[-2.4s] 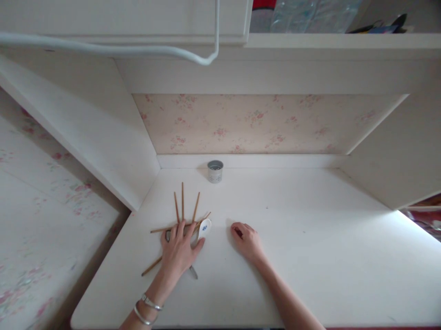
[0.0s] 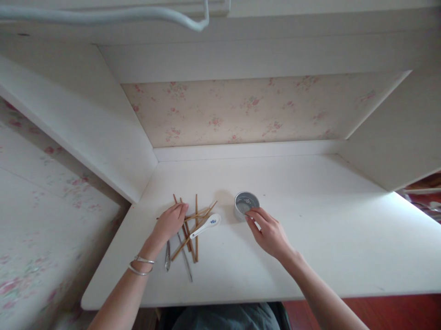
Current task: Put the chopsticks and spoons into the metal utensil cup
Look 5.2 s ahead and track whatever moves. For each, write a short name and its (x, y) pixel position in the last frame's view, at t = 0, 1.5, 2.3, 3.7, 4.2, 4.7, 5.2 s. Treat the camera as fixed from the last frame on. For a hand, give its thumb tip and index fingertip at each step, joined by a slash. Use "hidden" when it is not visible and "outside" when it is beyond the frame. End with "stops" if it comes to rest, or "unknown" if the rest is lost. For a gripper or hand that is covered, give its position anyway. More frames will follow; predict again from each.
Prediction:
metal utensil cup: (245, 206) (242, 215) stops
wooden chopstick: (192, 216) (171, 230) (201, 207) (241, 193) stops
wooden chopstick: (183, 216) (183, 216) (183, 216) (183, 216) (183, 216) (182, 208) (180, 191)
left hand: (187, 206)/(189, 208) (166, 252)/(168, 251) (170, 249)/(171, 249) (172, 242)/(172, 243) (189, 220)/(191, 220) (184, 211)/(186, 215) (184, 197)/(188, 195)
right hand: (250, 219)/(245, 215) (181, 228)/(182, 226) (203, 207)/(197, 199) (246, 196)/(242, 194) (238, 229)/(253, 198) (239, 225)/(248, 201) (239, 225)/(248, 202)

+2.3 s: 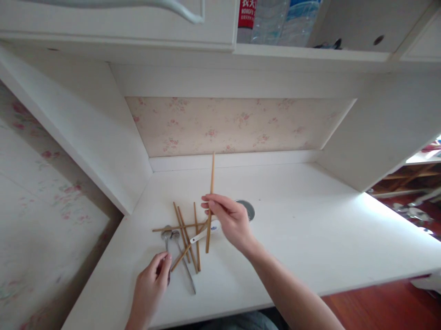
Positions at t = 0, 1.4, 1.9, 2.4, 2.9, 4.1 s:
wooden chopstick: (210, 204) (241, 194) stops
wooden chopstick: (181, 227) (181, 227) (181, 227) (179, 218) (178, 198) (234, 195)
left hand: (171, 257)/(171, 259) (173, 250)/(172, 252) (190, 226)/(192, 227) (184, 218)/(186, 222) (187, 201)/(190, 200) (244, 197)/(241, 198)
right hand: (213, 202)/(206, 196) (246, 197)/(242, 196) (241, 231)/(252, 199) (240, 227)/(248, 203) stops

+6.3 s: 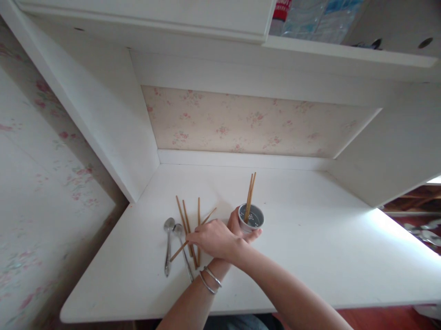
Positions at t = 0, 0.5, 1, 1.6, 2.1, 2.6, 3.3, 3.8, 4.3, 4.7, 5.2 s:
wooden chopstick: (193, 236) (186, 230) (271, 178) (257, 191) (253, 196) (254, 197) (254, 197) (254, 197) (254, 197) hidden hidden
wooden chopstick: (199, 225) (199, 225) (199, 225) (199, 225) (199, 225) (199, 225) (205, 231) (201, 213) (251, 180) (251, 197) (248, 198)
right hand: (207, 241)/(199, 240) (190, 237)/(182, 231) (267, 194)/(270, 184) (258, 199)/(255, 202) (254, 203)/(251, 203) (255, 208)/(253, 200) (253, 228)/(252, 209) stops

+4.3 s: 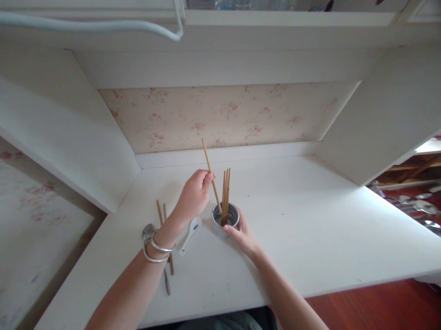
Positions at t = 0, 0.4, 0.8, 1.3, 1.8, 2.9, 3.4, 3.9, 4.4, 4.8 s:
wooden chopstick: (212, 178) (222, 194) stops
wooden chopstick: (168, 239) (168, 239) (168, 239) (168, 239) (168, 239) (166, 218) (225, 171) (237, 187) (227, 196) (228, 196)
left hand: (211, 174)/(214, 178) (220, 194)/(221, 201) (219, 200)/(223, 199) (233, 236)/(215, 203) unknown
right hand: (224, 227)/(226, 205) (224, 226)/(226, 204) (224, 227)/(226, 205) (230, 224)/(224, 208) (193, 220)/(192, 211) (160, 212)/(161, 212) (223, 176)/(234, 154) (238, 190)/(238, 174) (229, 202)/(226, 190) (227, 211)/(225, 198)

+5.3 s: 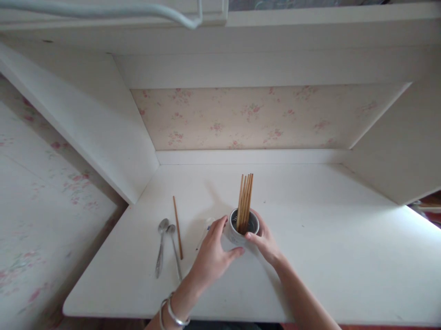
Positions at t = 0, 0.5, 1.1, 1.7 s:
wooden chopstick: (178, 227) (178, 227) (193, 192) (234, 189)
left hand: (240, 246)/(229, 217) (180, 212)/(175, 215) (191, 180)/(190, 187) (231, 181)/(234, 188)

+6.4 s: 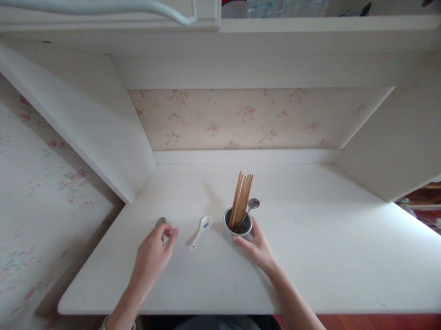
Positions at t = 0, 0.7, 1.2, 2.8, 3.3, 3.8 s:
white ceramic spoon: (202, 230) (202, 230) hidden (194, 242) (187, 222) (236, 201)
metal spoon with wide handle: (161, 229) (179, 211) (239, 209) (226, 208) stops
left hand: (177, 231)/(172, 234) (180, 208)/(178, 213) (237, 205)/(236, 210) unknown
right hand: (234, 237)/(240, 213) (234, 237)/(241, 212) (235, 237)/(241, 212) (173, 246)/(176, 231) (178, 239)/(181, 228) (230, 206)/(240, 216)

